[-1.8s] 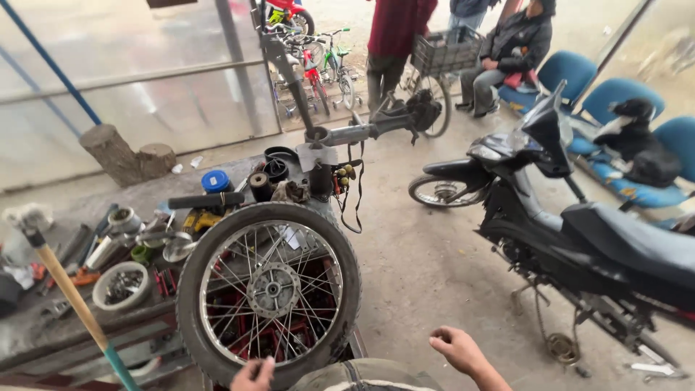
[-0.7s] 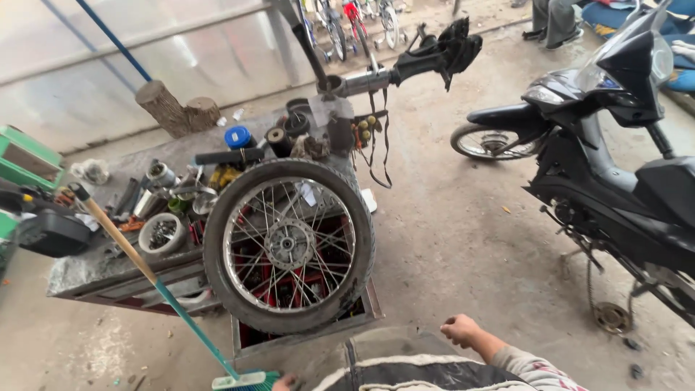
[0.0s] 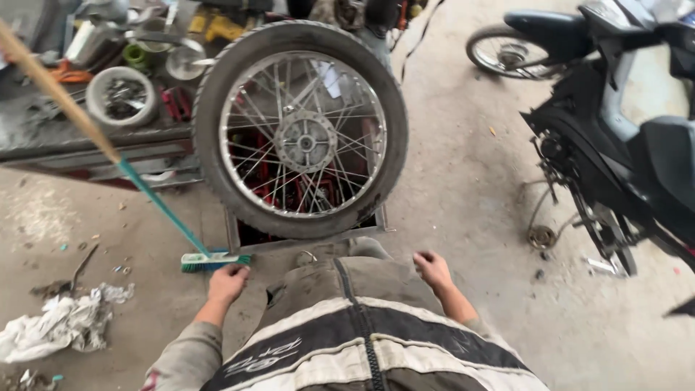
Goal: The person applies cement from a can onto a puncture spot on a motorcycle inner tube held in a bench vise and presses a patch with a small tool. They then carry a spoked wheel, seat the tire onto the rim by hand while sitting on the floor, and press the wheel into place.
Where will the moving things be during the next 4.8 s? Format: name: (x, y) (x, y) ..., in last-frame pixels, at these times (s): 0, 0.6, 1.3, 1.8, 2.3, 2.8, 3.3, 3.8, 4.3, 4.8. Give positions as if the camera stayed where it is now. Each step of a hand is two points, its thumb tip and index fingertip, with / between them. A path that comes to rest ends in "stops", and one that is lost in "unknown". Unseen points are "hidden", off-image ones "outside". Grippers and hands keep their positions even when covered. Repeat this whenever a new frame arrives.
spoked motorcycle wheel with black tire: (303, 135) (301, 139) (321, 144) (389, 213) (384, 244) (398, 313) (369, 282) (319, 285) (312, 293) (347, 280)
left hand: (248, 267)/(246, 269) (238, 187)/(205, 192) (242, 184)/(218, 175) (314, 197)/(304, 177) (376, 222)/(388, 209) (387, 297)/(411, 268) (360, 288)/(393, 275) (243, 254)/(306, 240) (213, 293)/(290, 265) (290, 321)/(331, 275)
right hand: (415, 257)/(415, 256) (399, 103)/(393, 105) (438, 127)/(432, 123) (532, 280)/(526, 242) (495, 309)/(498, 252) (462, 343)/(444, 279) (423, 288)/(411, 271) (346, 310)/(346, 285) (326, 344)/(322, 307) (410, 349)/(399, 304)

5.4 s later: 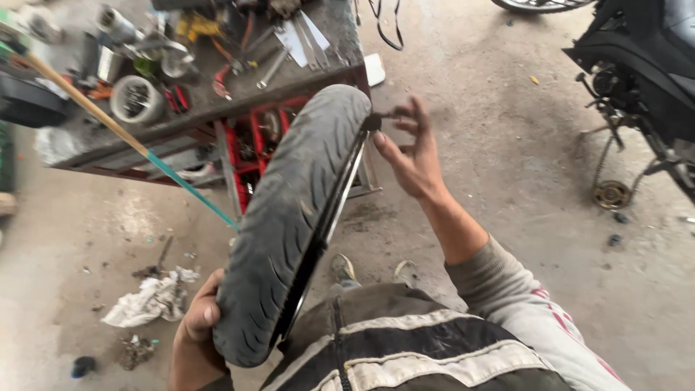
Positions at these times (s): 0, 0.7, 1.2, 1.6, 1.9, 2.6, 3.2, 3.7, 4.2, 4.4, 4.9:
spoked motorcycle wheel with black tire: (295, 223) (296, 229) (265, 177) (272, 162) (259, 167) (281, 189) (258, 185) (288, 156) (264, 160) (272, 168) (275, 184)
thin black rubber strip: (375, 121) (420, 159) (409, 208) (408, 273) (550, 354) (516, 243) (482, 192) hidden hidden hidden hidden
left hand: (207, 307)/(251, 267) (200, 322)/(240, 282) (147, 213)/(200, 181) (156, 182)/(191, 134) (131, 222)/(149, 165) (255, 208)/(184, 220) (189, 181)/(214, 152) (270, 131)/(282, 99) (221, 122)/(261, 100) (226, 139)/(256, 109) (203, 159)/(270, 143)
right hand: (378, 139)/(405, 104) (465, 147)/(458, 158) (443, 224)/(443, 230) (481, 323)/(485, 328) outside (529, 238)/(524, 238) (524, 171)/(519, 169) (100, 201)/(84, 169) unknown

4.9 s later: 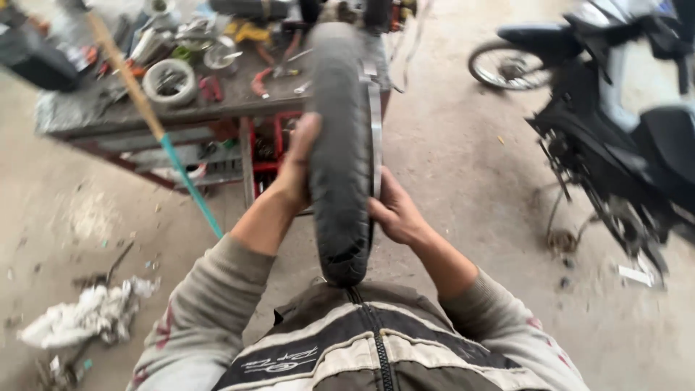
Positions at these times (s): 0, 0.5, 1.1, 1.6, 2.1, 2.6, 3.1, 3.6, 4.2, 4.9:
spoked motorcycle wheel with black tire: (345, 157) (408, 150) (372, 94) (347, 81) (368, 80) (369, 72) (400, 44) (425, 47) (410, 52) (403, 58)
flat steel tire lever: hidden (345, 61) (345, 61) (345, 61) (345, 56) (334, 51) outside (395, 67) (332, 43) (312, 50)
left hand: (305, 117)/(346, 122) (415, 236)/(380, 164) (315, 135)/(344, 83) (346, 79)/(349, 65) (346, 77)/(343, 62) (338, 63)/(332, 60) outside (385, 81)/(377, 70) (327, 43)/(315, 69) (317, 51)/(296, 80)
right hand: (361, 199)/(355, 174) (423, 184)/(430, 151) (419, 109)/(427, 47) (408, 79)/(430, 21) (428, 75)/(467, 17) (444, 73)/(475, 13) (467, 42)/outside (463, 36)/outside (425, 36)/outside (409, 37)/outside

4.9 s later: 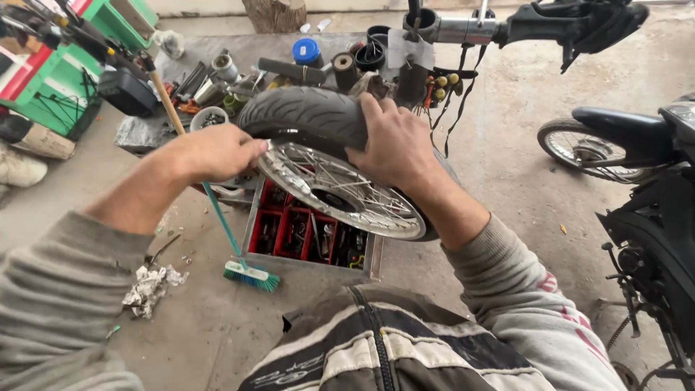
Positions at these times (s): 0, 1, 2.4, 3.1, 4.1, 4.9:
spoked motorcycle wheel with black tire: (342, 172) (341, 184) (372, 236) outside outside outside
flat steel tire lever: (266, 147) (269, 163) (343, 310) outside outside outside
left hand: (266, 150)/(250, 168) (284, 160)/(271, 178) (403, 304)/(360, 297) outside outside (340, 386)/outside
right hand: (351, 154)/(368, 101) (344, 169)/(363, 117) (432, 280)/(470, 227) outside outside outside

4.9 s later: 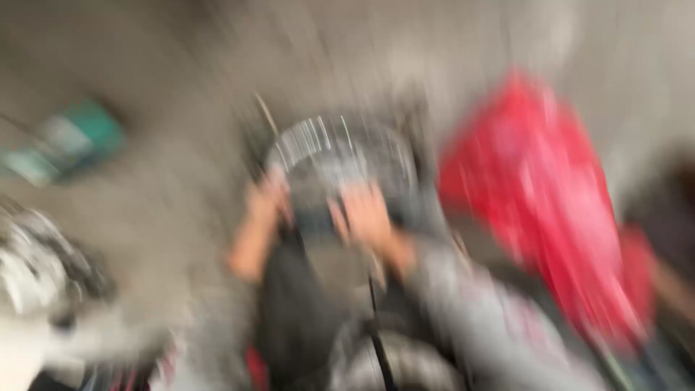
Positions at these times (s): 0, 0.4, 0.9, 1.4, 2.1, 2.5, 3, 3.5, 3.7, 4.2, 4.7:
spoked motorcycle wheel with black tire: (339, 174) (323, 161) (315, 156) (302, 115) (293, 112) (294, 112) (299, 103) (300, 121) (298, 138) (312, 166) (315, 160)
flat steel tire lever: (318, 187) (306, 172) (314, 144) (187, 152) (272, 143) (282, 137) (291, 115) (277, 152) (272, 166) (290, 161) (310, 131)
left hand: (294, 158)/(296, 171) (310, 167)/(301, 159) (320, 144)/(309, 136) (196, 131)/(197, 120) (286, 164)/(278, 145) (284, 154)/(281, 135) (289, 128)/(288, 112) (282, 159)/(284, 140) (286, 152)/(276, 152) (312, 151)/(307, 161) (327, 130)/(327, 137)
right hand: (333, 226)/(338, 194) (322, 167)/(333, 161) (313, 161)/(325, 143) (299, 81)/(313, 73) (296, 66)/(314, 61) (299, 67)/(317, 66) (313, 56)/(331, 64) (309, 94)/(328, 96) (300, 116)/(316, 115) (312, 161)/(322, 154) (327, 156)/(333, 148)

